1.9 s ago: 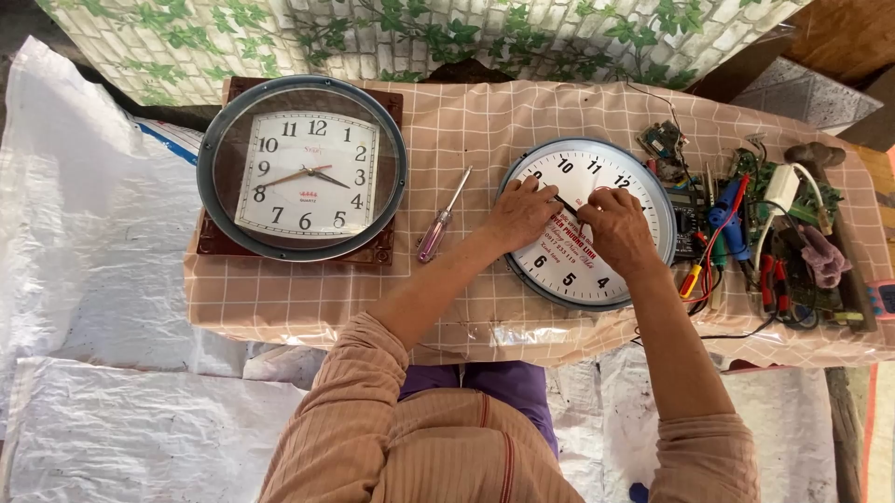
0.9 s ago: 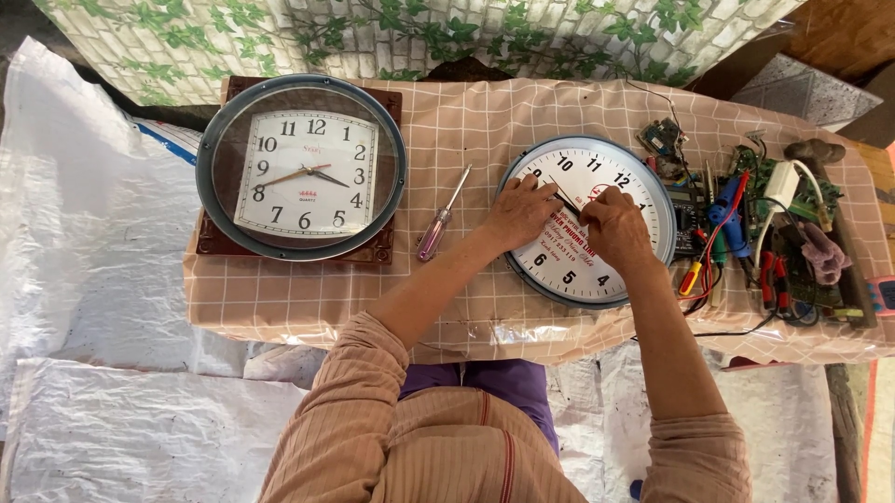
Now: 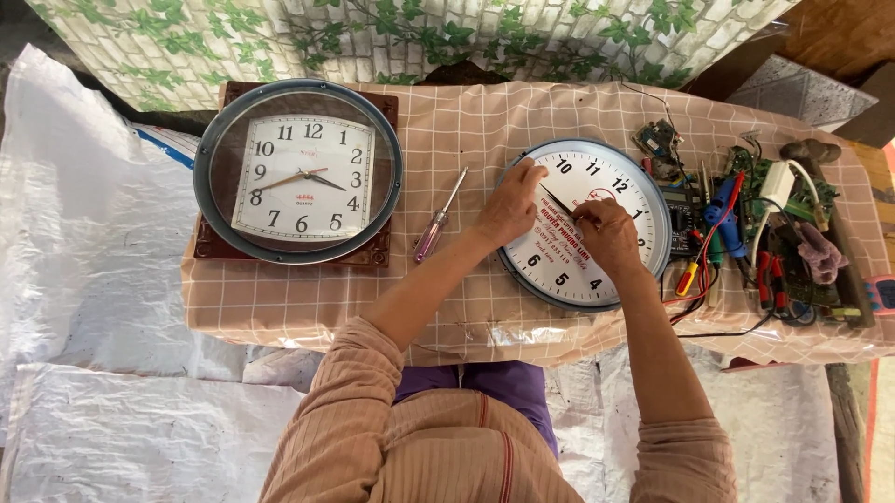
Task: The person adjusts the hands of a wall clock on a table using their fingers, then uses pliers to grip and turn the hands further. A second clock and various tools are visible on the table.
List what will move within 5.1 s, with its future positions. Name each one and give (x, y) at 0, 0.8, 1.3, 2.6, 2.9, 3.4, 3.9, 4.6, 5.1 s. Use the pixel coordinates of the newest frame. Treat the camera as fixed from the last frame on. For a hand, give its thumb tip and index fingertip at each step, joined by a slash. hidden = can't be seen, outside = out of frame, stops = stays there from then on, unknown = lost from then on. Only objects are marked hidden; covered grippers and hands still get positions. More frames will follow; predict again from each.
left hand: (528, 201)/(546, 174) (503, 194)/(496, 174) (508, 193)/(503, 167) (500, 190)/(502, 166) (499, 192)/(502, 167) (508, 201)/(505, 168) stops
right hand: (580, 223)/(571, 213) (581, 220)/(580, 217) (589, 217)/(581, 222) (580, 215)/(576, 211) (580, 216)/(577, 214) (583, 213)/(580, 211) (595, 215)/(585, 222) (582, 215)/(581, 213) (601, 215)/(588, 218)

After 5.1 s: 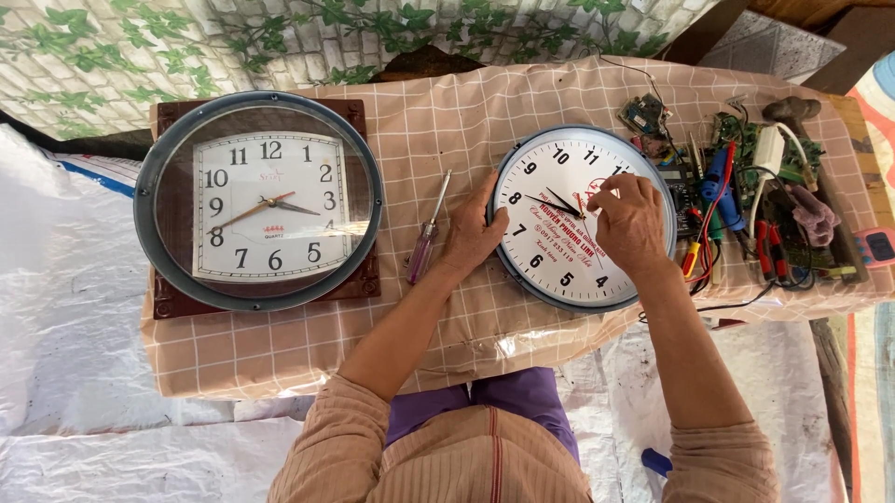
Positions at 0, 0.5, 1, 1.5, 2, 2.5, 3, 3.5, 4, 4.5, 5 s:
black minute hand: (552, 205) (551, 205) (551, 209) (551, 217) (552, 219) (551, 219) (552, 221) (554, 222) (554, 223) (553, 224) (551, 212)
thin red second hand: hidden hidden hidden hidden hidden hidden hidden (555, 201) (556, 207) (570, 197) (585, 186)
right hand: (605, 209)/(591, 213) (577, 208)/(571, 226) (582, 209)/(582, 211) (599, 212)/(599, 211) (591, 218)/(585, 226) (590, 215)/(582, 214) (590, 215)/(599, 219) (595, 222)/(587, 221) (587, 220)/(586, 217) (585, 217)/(592, 221) (586, 217)/(594, 219)

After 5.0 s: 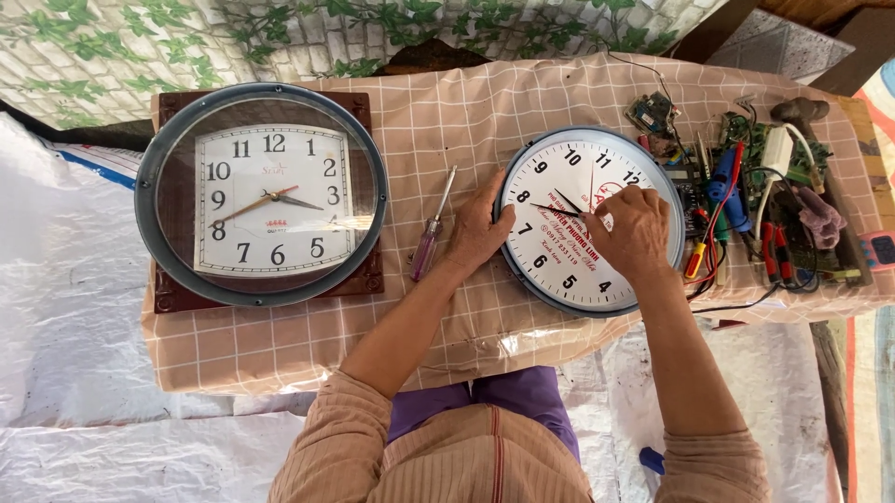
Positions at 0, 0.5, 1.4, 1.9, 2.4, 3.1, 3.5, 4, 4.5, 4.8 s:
thin red second hand: (592, 184) (581, 192) (563, 205) hidden hidden hidden hidden (575, 189) hidden hidden
right hand: (592, 215)/(600, 217) (600, 216)/(597, 210) (593, 219)/(591, 217) (593, 216)/(596, 219) (590, 214)/(598, 214) (590, 218)/(592, 215) (590, 216)/(589, 218) (594, 211)/(594, 216) (609, 220)/(598, 207) (607, 285)/(611, 273)

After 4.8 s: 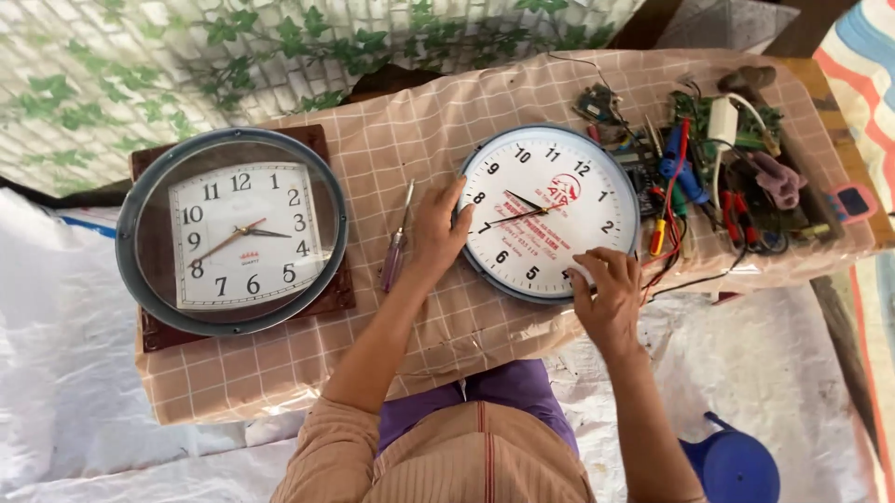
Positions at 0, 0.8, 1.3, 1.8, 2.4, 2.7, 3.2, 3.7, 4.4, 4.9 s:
round white wall clock with blue rim: (548, 212) (573, 218) (581, 217) (585, 218) stops
black minute hand: (516, 217) hidden hidden hidden hidden hidden (552, 236) (598, 208) stops
thin red second hand: hidden hidden hidden hidden (598, 217) (596, 203) (592, 213) (589, 224) (568, 171) (565, 170)
left hand: (469, 205)/(464, 176) (551, 210)/(545, 214) (561, 204)/(554, 209) (556, 206)/(552, 209) (573, 196)/(567, 196) (558, 204)/(555, 208) (560, 206)/(562, 208) (563, 199)/(566, 200) (559, 204)/(549, 211) (566, 205)/(557, 206)
right hand: (573, 271)/(575, 259) (570, 297)/(580, 285) stops

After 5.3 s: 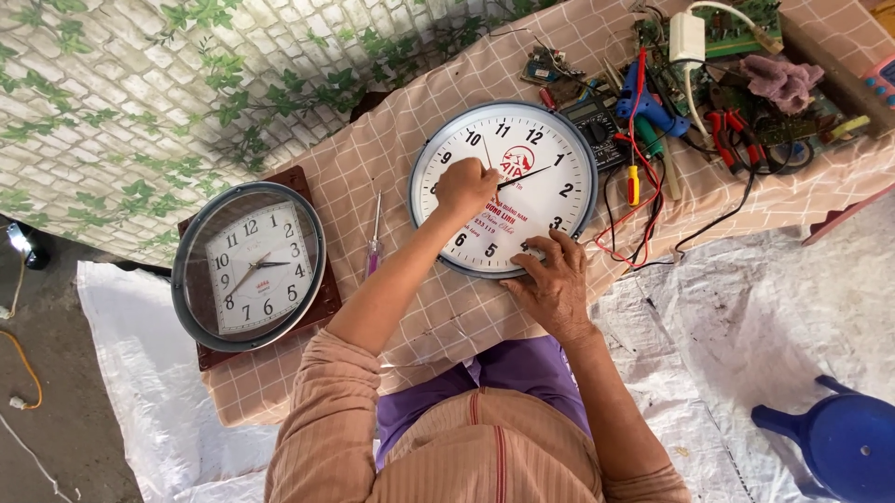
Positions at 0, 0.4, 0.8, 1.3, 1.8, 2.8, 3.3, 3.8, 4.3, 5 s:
black minute hand: (526, 175) (524, 172) (512, 161) (504, 158) (498, 157) hidden hidden hidden hidden (475, 164)
thin red second hand: (487, 152) (486, 153) (486, 154) (486, 155) (485, 153) hidden hidden hidden (518, 200) hidden
left hand: (490, 178)/(484, 187) (491, 189)/(491, 191) (492, 182)/(496, 184) (497, 187)/(487, 196) (497, 187)/(489, 200) (484, 190)/(489, 189) (495, 190)/(490, 188) (486, 185)/(479, 193) (474, 192)/(480, 196) (459, 224)/(467, 200)
right hand: (502, 282)/(515, 262) (502, 283)/(514, 262) (502, 282)/(515, 262) (504, 281)/(515, 262) (503, 281)/(514, 263) (501, 283)/(513, 264) (499, 284)/(513, 265) (499, 283)/(512, 264) (501, 278)/(515, 261) (479, 197)/(480, 190)

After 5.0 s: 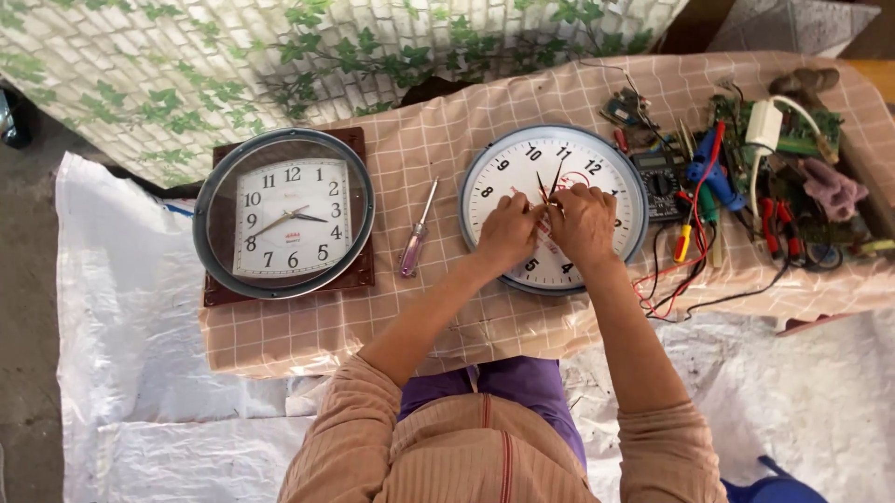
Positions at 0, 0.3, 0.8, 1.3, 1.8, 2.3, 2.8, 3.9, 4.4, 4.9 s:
black minute hand: (557, 176) (551, 175) (559, 181) (556, 182) (559, 181) (557, 182) (548, 183) (540, 184) (523, 196) (524, 202)
left hand: (531, 227)/(543, 207) (528, 228)/(541, 206) (487, 216)/(482, 186) (478, 221)/(468, 188) stops

